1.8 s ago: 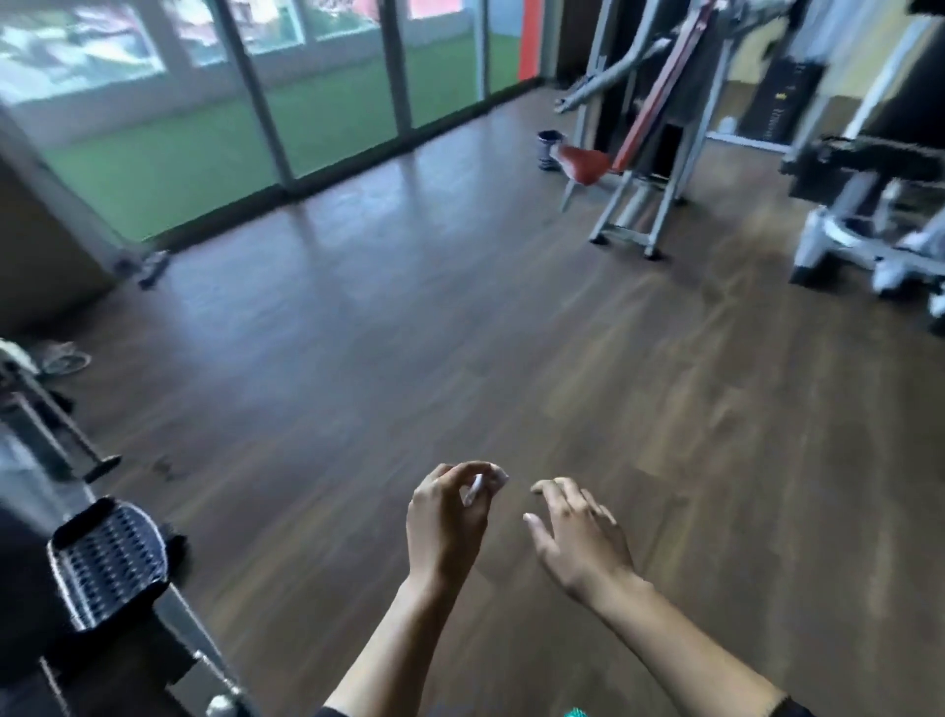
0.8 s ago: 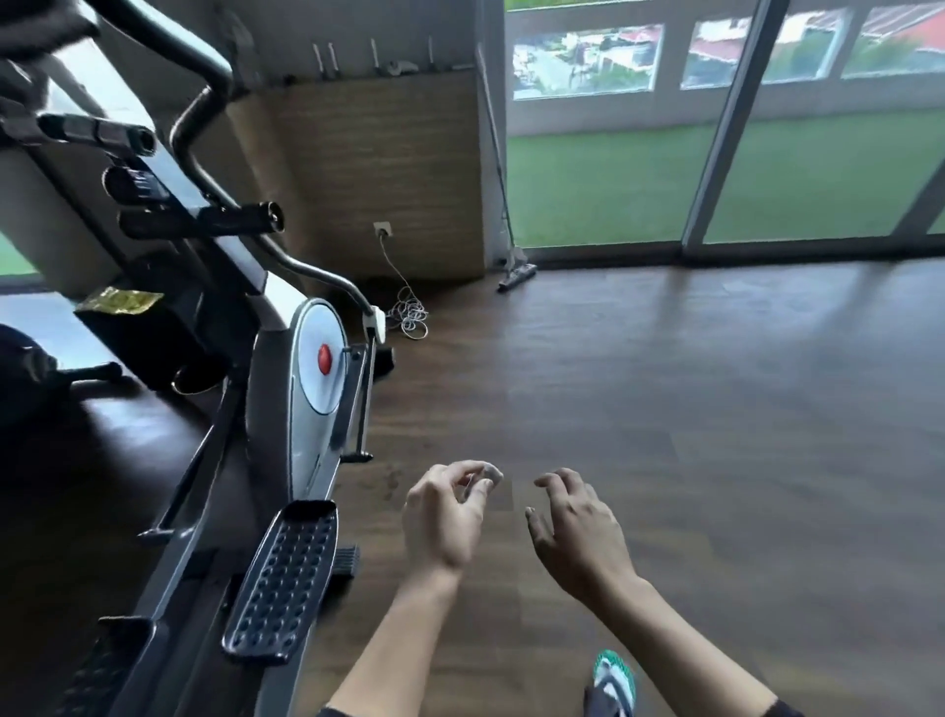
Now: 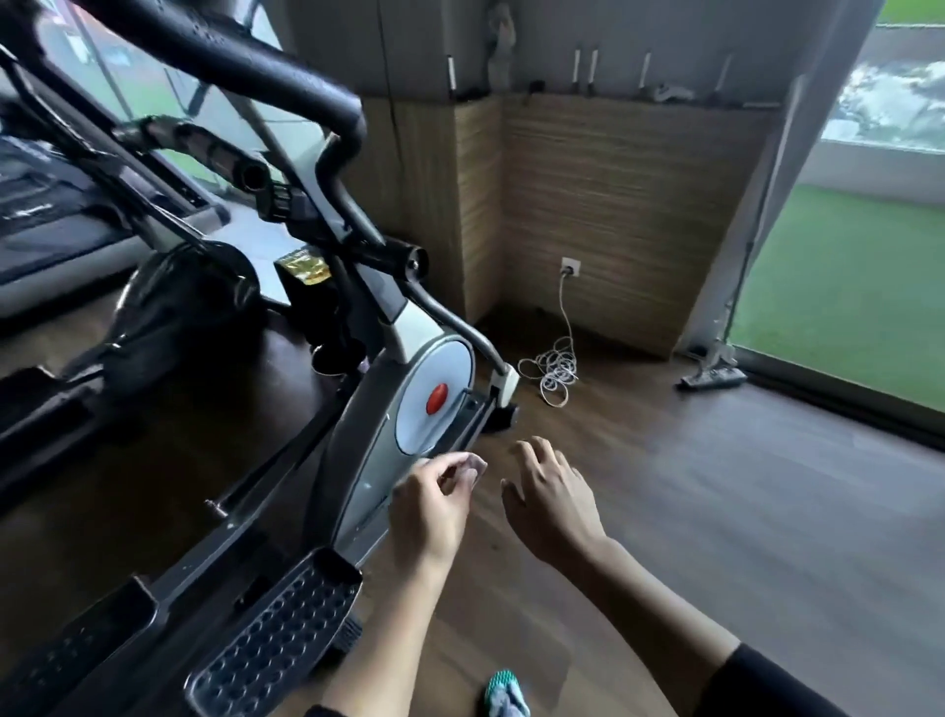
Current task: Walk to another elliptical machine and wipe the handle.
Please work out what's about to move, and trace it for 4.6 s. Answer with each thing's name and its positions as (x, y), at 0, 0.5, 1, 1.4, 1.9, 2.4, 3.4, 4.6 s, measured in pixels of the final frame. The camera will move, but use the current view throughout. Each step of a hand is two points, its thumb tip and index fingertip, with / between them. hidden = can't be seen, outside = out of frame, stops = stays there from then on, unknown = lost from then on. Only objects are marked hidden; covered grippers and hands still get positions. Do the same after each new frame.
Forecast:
small white wet wipe: (474, 463) (384, 305) (313, 140) outside outside outside outside outside
left hand: (471, 469)/(480, 462) (386, 298)/(380, 298) (309, 142)/(295, 127) outside outside outside outside outside
right hand: (505, 476)/(512, 448) (410, 275)/(409, 243) (347, 97)/(327, 52) (253, 24)/outside outside outside outside outside

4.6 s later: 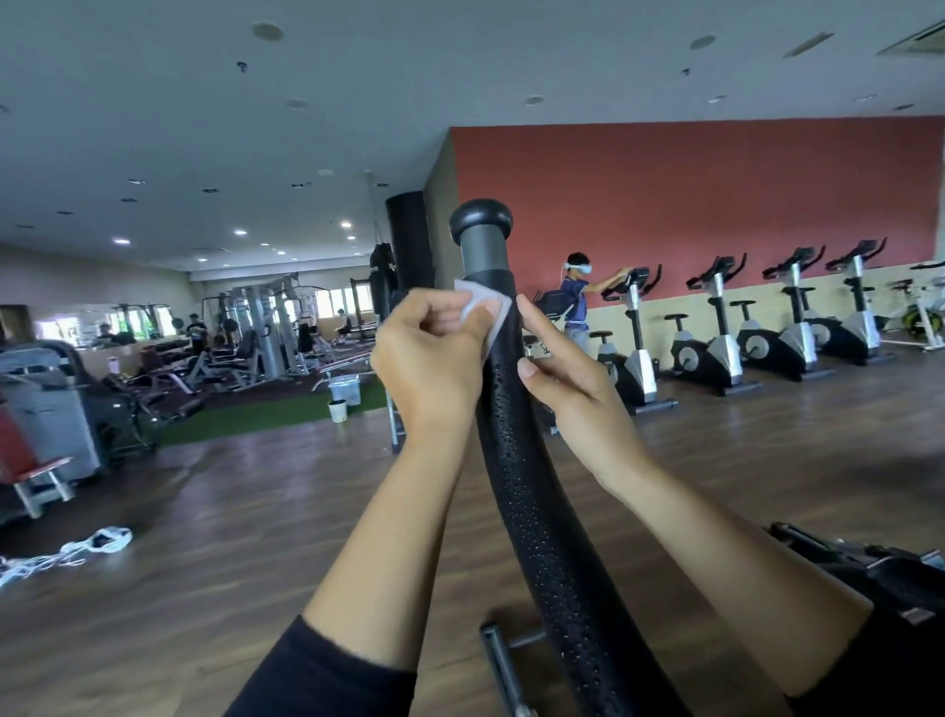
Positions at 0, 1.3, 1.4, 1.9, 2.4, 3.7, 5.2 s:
small white wet wipe: (484, 306) (473, 324) (473, 313) (489, 315) (493, 381) (474, 317) (486, 433)
left hand: (486, 300)/(474, 300) (472, 325)/(472, 325) (470, 311)/(468, 314) (495, 314)/(484, 320) (506, 378)/(483, 385) (470, 319)/(466, 307) (494, 429)/(477, 409)
right hand: (515, 367)/(517, 299) (517, 383)/(515, 310) (518, 385)/(515, 312) (520, 415)/(520, 337) (527, 428)/(523, 346) (515, 367)/(509, 303) (553, 463)/(524, 379)

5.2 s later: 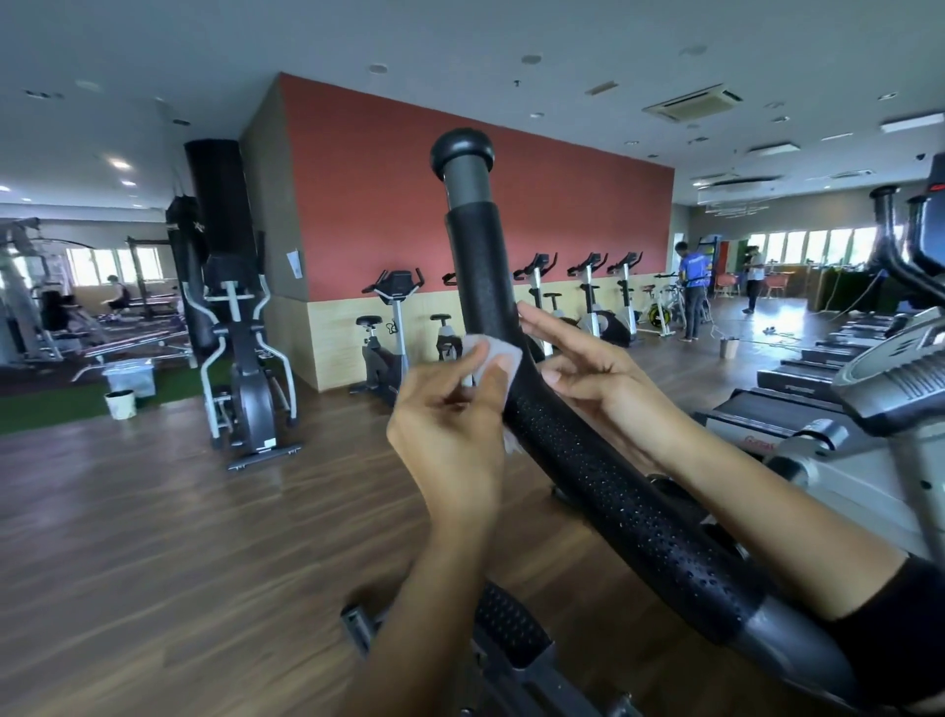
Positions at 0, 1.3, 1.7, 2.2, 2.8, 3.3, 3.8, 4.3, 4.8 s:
small white wet wipe: (495, 359) (528, 383) (547, 397) (550, 400) (554, 431) (506, 372) (531, 420) (628, 525) (618, 515)
left hand: (502, 355)/(484, 336) (540, 372)/(518, 367) (549, 398)/(547, 388) (548, 407)/(539, 391) (547, 437)/(552, 414) (503, 385)/(497, 359) (532, 433)/(523, 408) (630, 540)/(607, 500) (615, 528)/(593, 488)
right hand: (548, 386)/(516, 312) (541, 410)/(517, 343) (555, 423)/(532, 355) (581, 449)/(546, 388) (565, 409)/(539, 353) (565, 409)/(536, 349) (611, 449)/(570, 403) (658, 495)/(608, 440) (683, 525)/(629, 468)

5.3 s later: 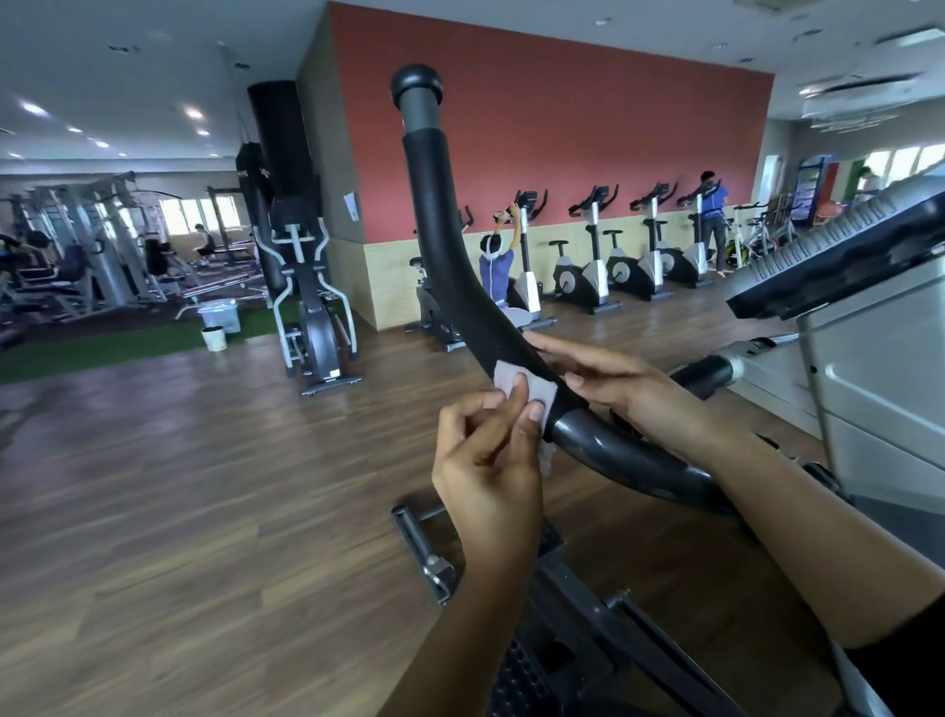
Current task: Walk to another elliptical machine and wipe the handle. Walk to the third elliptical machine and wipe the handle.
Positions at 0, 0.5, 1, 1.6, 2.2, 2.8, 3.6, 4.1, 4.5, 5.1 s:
small white wet wipe: (527, 389) (531, 365) (542, 366) (513, 342) (427, 215) (421, 201) (462, 310) (439, 456) (348, 555) (240, 486)
left hand: (530, 407)/(511, 377) (537, 365)/(526, 342) (552, 369)/(537, 347) (508, 352)/(509, 331) (424, 227)/(413, 204) (421, 213)/(415, 189) (459, 330)/(456, 296) (428, 464)/(434, 439) (349, 553)/(354, 541) (238, 490)/(245, 485)
right hand: (562, 382)/(523, 339) (560, 387)/(523, 336) (579, 399)/(532, 337) (526, 336)/(497, 301) (455, 249)/(447, 184) (452, 242)/(437, 170) (507, 348)/(489, 316) (487, 514)/(468, 456) (377, 576)/(383, 535) (267, 493)/(279, 484)

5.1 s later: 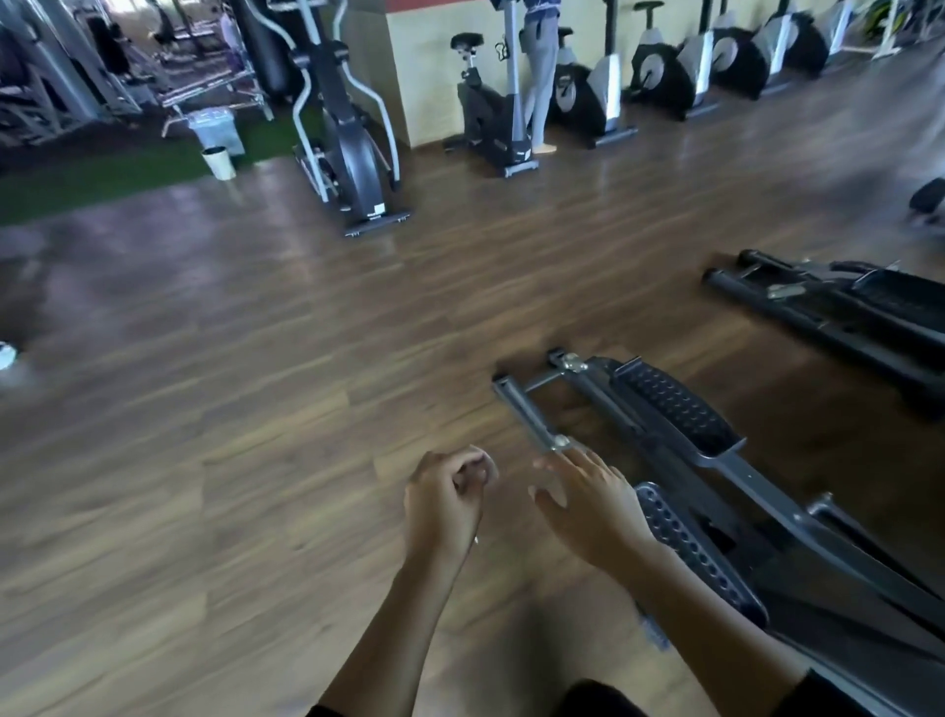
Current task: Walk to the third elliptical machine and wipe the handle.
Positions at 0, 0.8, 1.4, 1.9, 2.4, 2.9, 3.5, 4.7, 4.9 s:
small white wet wipe: (481, 467) (424, 208) (471, 139) (568, 109) (684, 107) (807, 128) outside outside outside
left hand: (477, 471)/(493, 468) (420, 212)/(427, 205) (467, 139)/(472, 136) (564, 110)/(569, 106) (681, 108)/(688, 103) (807, 128)/(813, 126) outside outside outside
right hand: (531, 480)/(532, 455) (446, 215)/(448, 215) (481, 146)/(488, 146) (571, 116)/(579, 117) (680, 110)/(690, 116) (798, 136)/(811, 143) outside outside outside

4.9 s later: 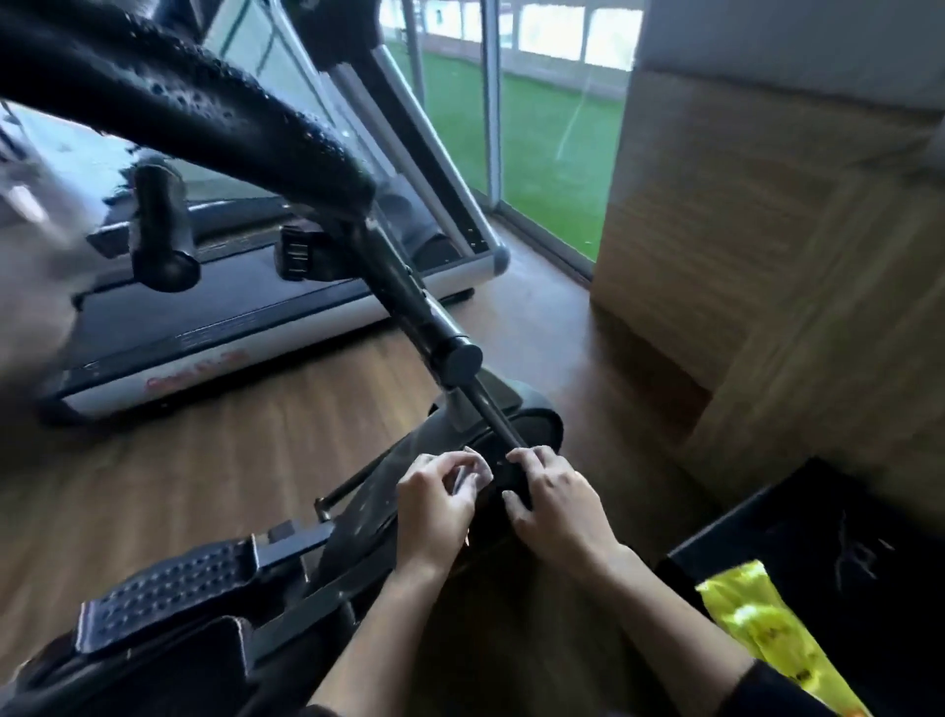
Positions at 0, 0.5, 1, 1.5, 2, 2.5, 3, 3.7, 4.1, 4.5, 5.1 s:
small white wet wipe: (474, 470) (413, 400) (253, 204) outside hidden hidden hidden hidden hidden hidden hidden
left hand: (478, 472)/(487, 462) (413, 404)/(408, 386) (232, 205)/(229, 150) outside unknown
right hand: (502, 487)/(507, 449) (450, 367)/(444, 302) (323, 138)/(284, 43) (176, 35)/outside outside unknown

